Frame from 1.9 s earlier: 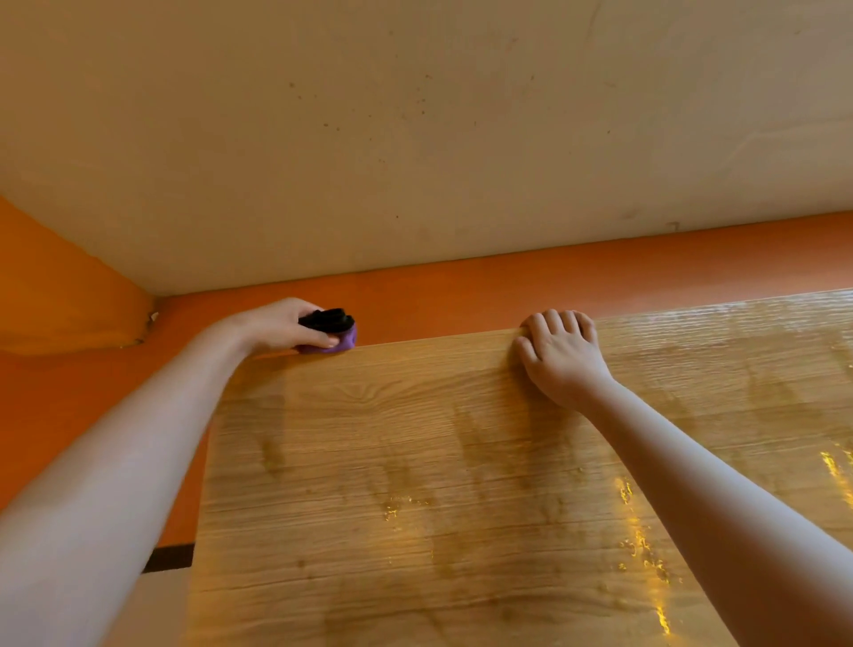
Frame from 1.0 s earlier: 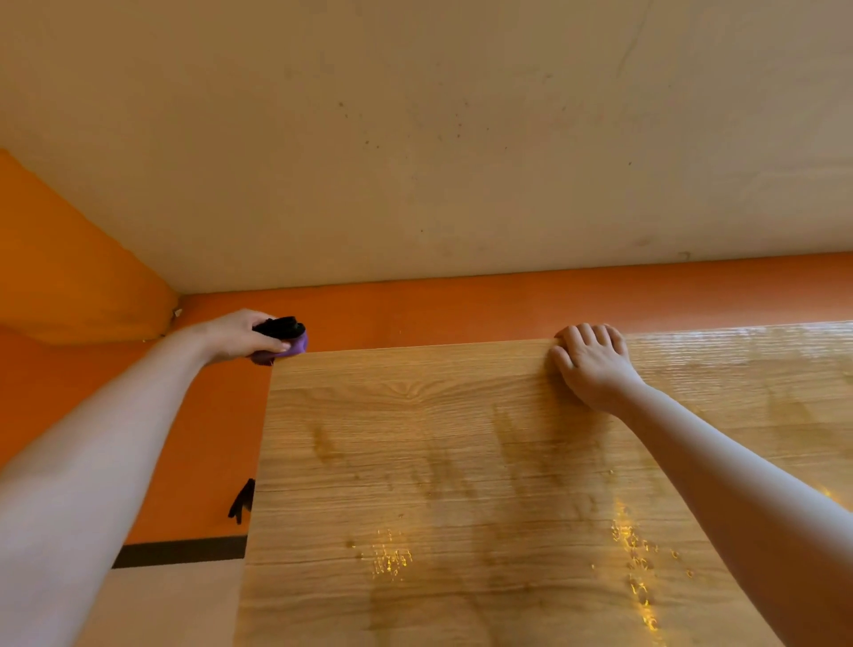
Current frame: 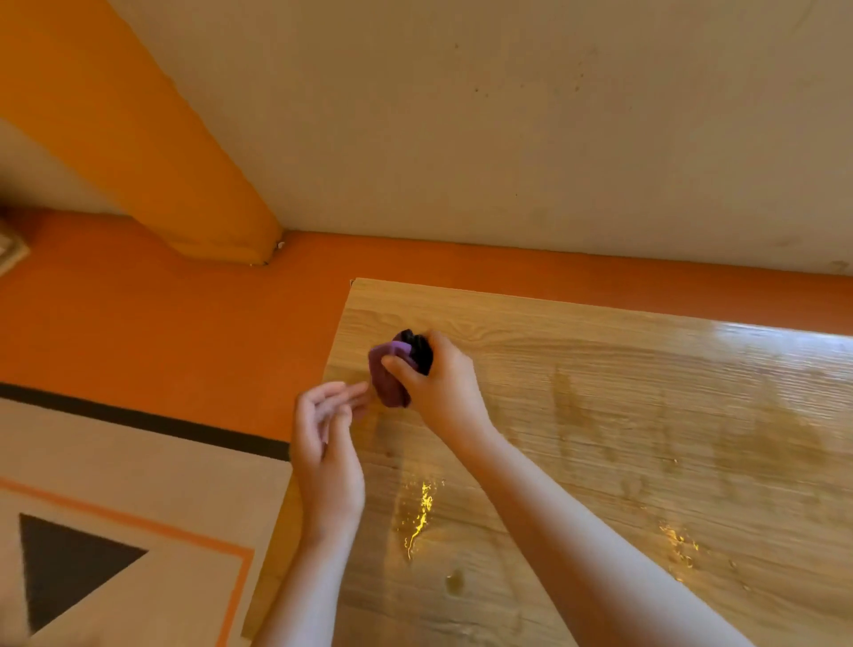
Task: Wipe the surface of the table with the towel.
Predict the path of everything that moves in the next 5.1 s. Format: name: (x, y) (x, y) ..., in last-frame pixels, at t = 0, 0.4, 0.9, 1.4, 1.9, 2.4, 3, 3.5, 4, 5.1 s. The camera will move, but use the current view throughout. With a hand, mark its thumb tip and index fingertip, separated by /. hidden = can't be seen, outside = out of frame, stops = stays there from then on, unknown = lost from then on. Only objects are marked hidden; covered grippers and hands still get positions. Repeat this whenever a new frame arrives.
purple and black towel: (399, 364) (386, 268) (371, 283) (370, 305) (369, 341) (316, 423) (311, 401) (435, 281) (474, 301) (360, 400)
left hand: (343, 403)/(351, 386) (295, 474)/(304, 473) (299, 472)/(309, 474) (297, 473)/(306, 474) (297, 471)/(304, 472) stops
right hand: (386, 356)/(407, 352) (391, 255)/(391, 264) (371, 276)/(369, 279) (369, 298)/(365, 297) (364, 336)/(361, 335) (309, 420)/(307, 410) (305, 394)/(305, 384) (437, 269)/(436, 264) (478, 292)/(480, 289) (356, 393)/(353, 385)

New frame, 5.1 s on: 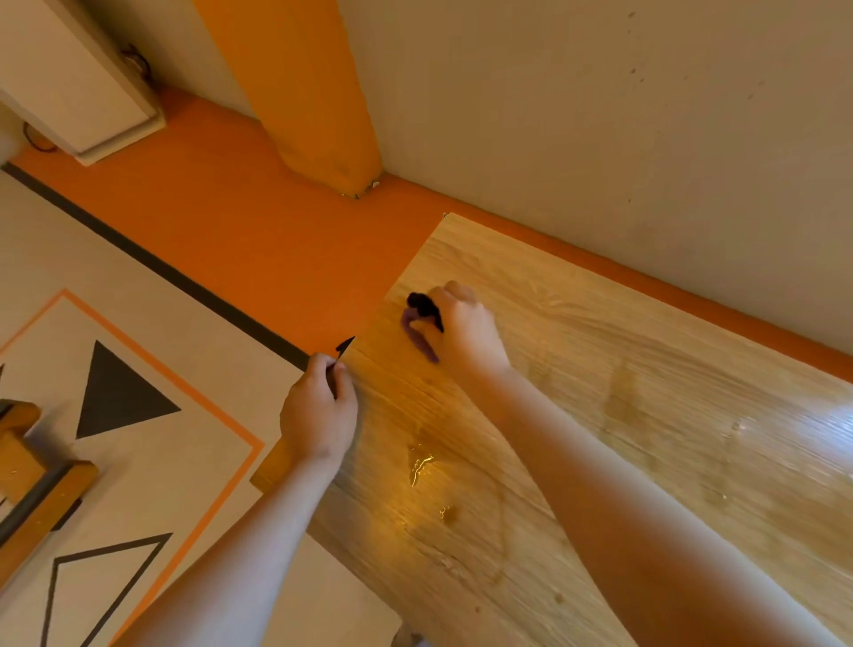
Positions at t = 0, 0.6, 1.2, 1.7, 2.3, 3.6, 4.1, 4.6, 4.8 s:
purple and black towel: (421, 323) (383, 381) (290, 432) (312, 400) (254, 515) (382, 436) (421, 411) (424, 449) (474, 370)
left hand: (340, 363)/(343, 368) (333, 493)/(268, 489) (331, 492)/(263, 500) (357, 563)/(380, 537) (356, 559)/(366, 527) (283, 565)/(293, 543) (292, 419)/(299, 436) (292, 422)/(300, 443) (306, 417)/(301, 416)
right hand: (420, 314)/(419, 307) (381, 372)/(381, 367) (291, 429)/(295, 420) (310, 399)/(313, 403) (246, 512)/(246, 505) (376, 430)/(382, 445) (412, 407)/(410, 406) (419, 441)/(415, 441) (473, 365)/(473, 358)

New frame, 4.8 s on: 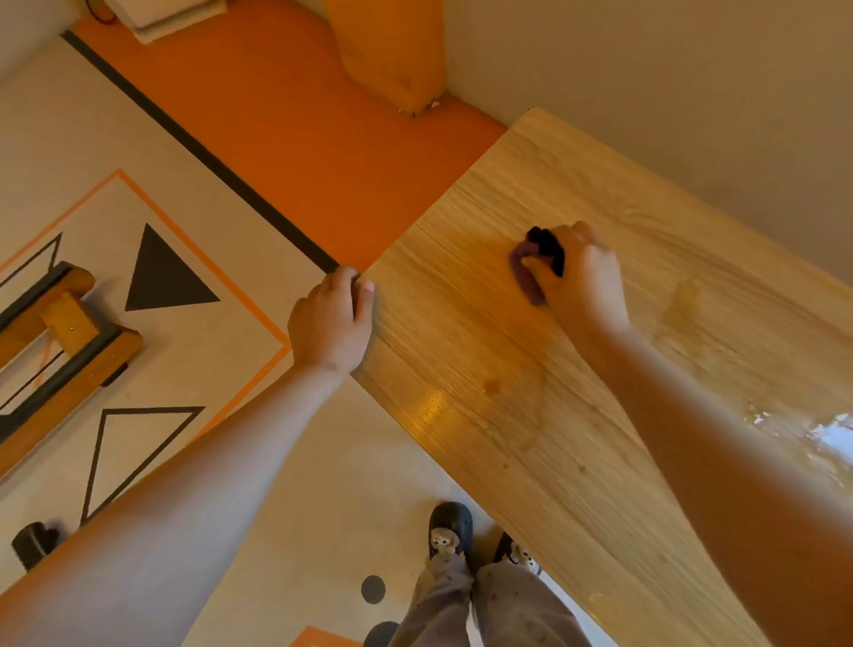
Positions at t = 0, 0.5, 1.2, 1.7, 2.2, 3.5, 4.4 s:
purple and black towel: (534, 261) (613, 218) (666, 192) (555, 132) (800, 250) (699, 260) (504, 337)
left hand: (366, 279)/(358, 282) (434, 251)/(424, 220) stops
right hand: (536, 255)/(535, 249) (614, 206)/(625, 202) (679, 175)/(680, 180) (568, 122)/(570, 117) (816, 240)/(826, 248) (711, 250)/(720, 254) (497, 331)/(499, 319)

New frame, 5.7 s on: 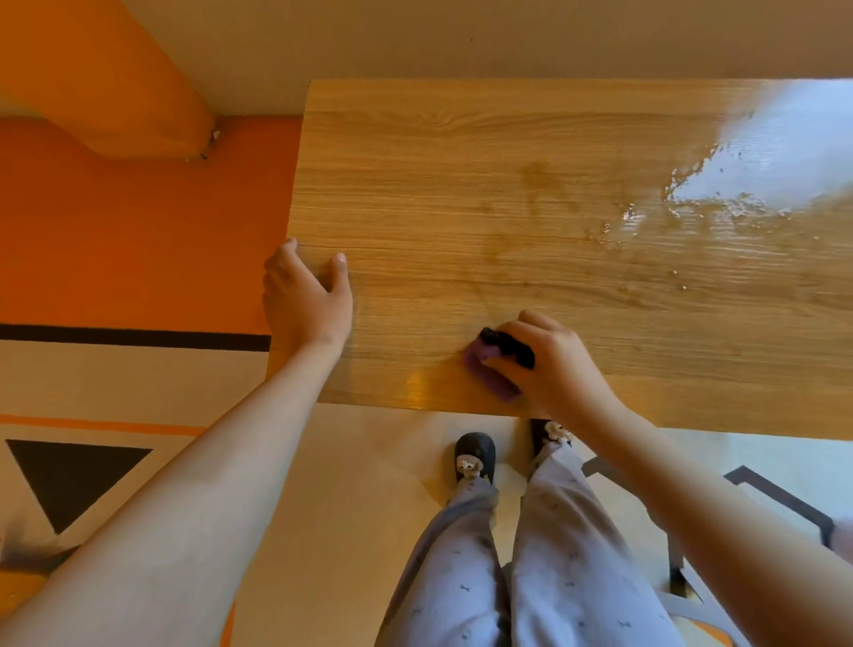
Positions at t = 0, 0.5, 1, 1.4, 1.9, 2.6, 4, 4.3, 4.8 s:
purple and black towel: (497, 359) (474, 394) (467, 357) (601, 323) (570, 241) (580, 184) (492, 112) (644, 71) (620, 74)
left hand: (336, 252)/(293, 240) (337, 253)/(295, 241) (336, 251)/(293, 241) (336, 251)/(295, 242) (338, 251)/(295, 241) (399, 211)/(373, 176) (413, 200)/(394, 178) stops
right hand: (491, 355)/(496, 345) (470, 389)/(485, 386) (464, 351)/(480, 350) (594, 319)/(609, 316) (562, 236)/(576, 237) (580, 177)/(593, 176) (496, 101)/(505, 102) (652, 57)/(662, 58) (625, 61)/(630, 61)

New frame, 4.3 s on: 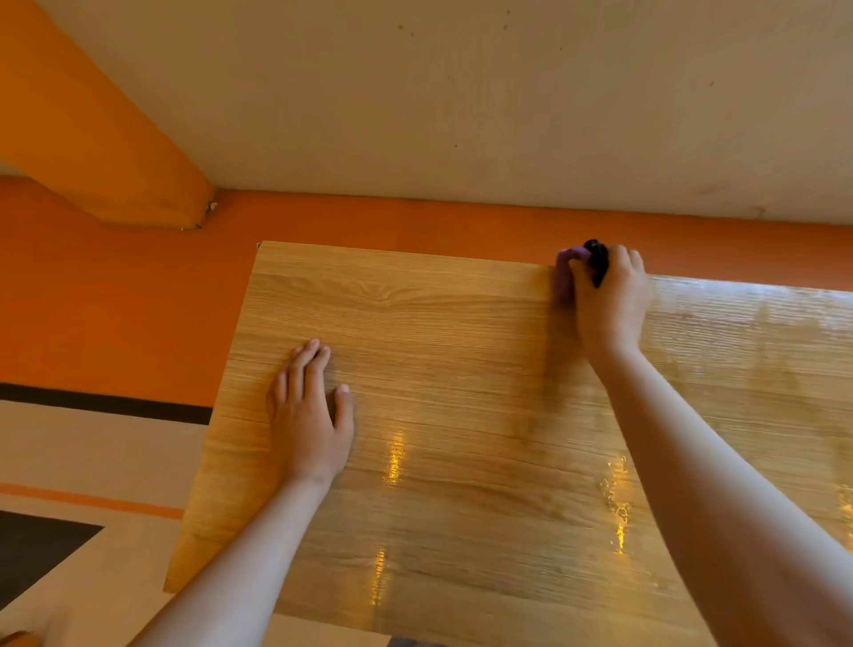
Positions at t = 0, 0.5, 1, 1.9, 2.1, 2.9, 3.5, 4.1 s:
purple and black towel: (578, 268) (555, 269) (493, 404) (477, 471) (483, 416) (494, 612) (601, 637) (666, 587)
left hand: (341, 385)/(329, 353) (341, 386)/(328, 355) (342, 387)/(327, 356) (340, 384)/(327, 355) (339, 385)/(326, 356) (457, 487)/(453, 436) stops
right hand: (584, 259)/(596, 257) (558, 261)/(565, 256) (484, 404)/(487, 383) (462, 468)/(464, 447) (473, 414)/(478, 394) (482, 608)/(501, 602) (597, 632)/(613, 633) (666, 590)/(679, 585)

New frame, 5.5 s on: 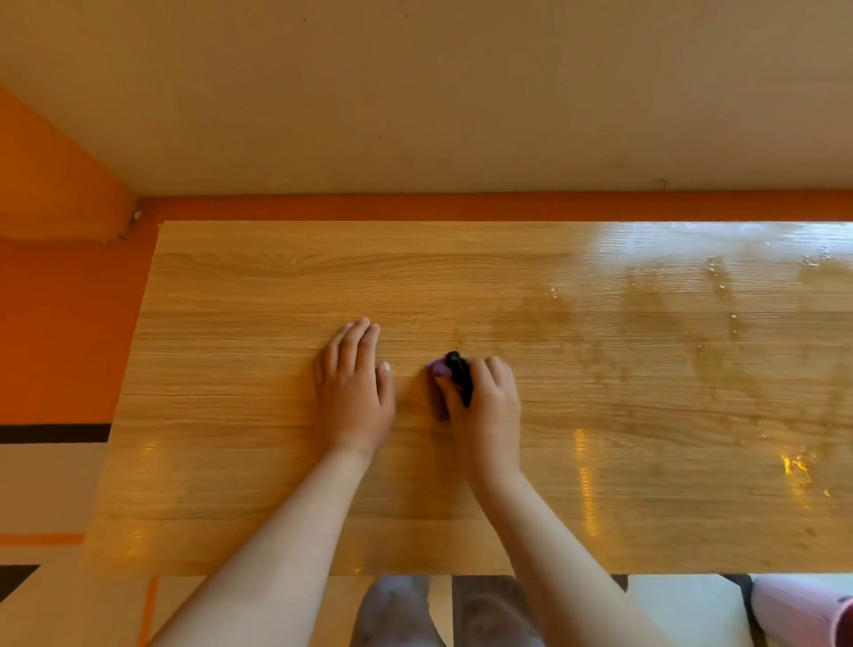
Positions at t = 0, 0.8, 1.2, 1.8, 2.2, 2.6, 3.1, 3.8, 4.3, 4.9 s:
purple and black towel: (449, 380) (432, 320) (579, 284) (589, 238) (537, 217) (590, 217) (586, 337) (591, 347) (611, 470) (798, 571)
left hand: (382, 362)/(374, 329) (385, 360)/(374, 326) (389, 357)/(375, 328) (460, 324)/(438, 294) (462, 320)/(439, 290) (464, 321)/(439, 289) (464, 322)/(439, 290) (464, 324)/(440, 291) (559, 456)/(536, 406) (557, 462)/(533, 411)
right hand: (447, 373)/(458, 372) (434, 310)/(443, 314) (580, 284)/(592, 282) (589, 230)/(597, 231) (542, 206)/(544, 212) (585, 215)/(592, 214) (581, 339)/(571, 326) (586, 345)/(578, 332) (602, 468)/(596, 455) (796, 562)/(796, 556)

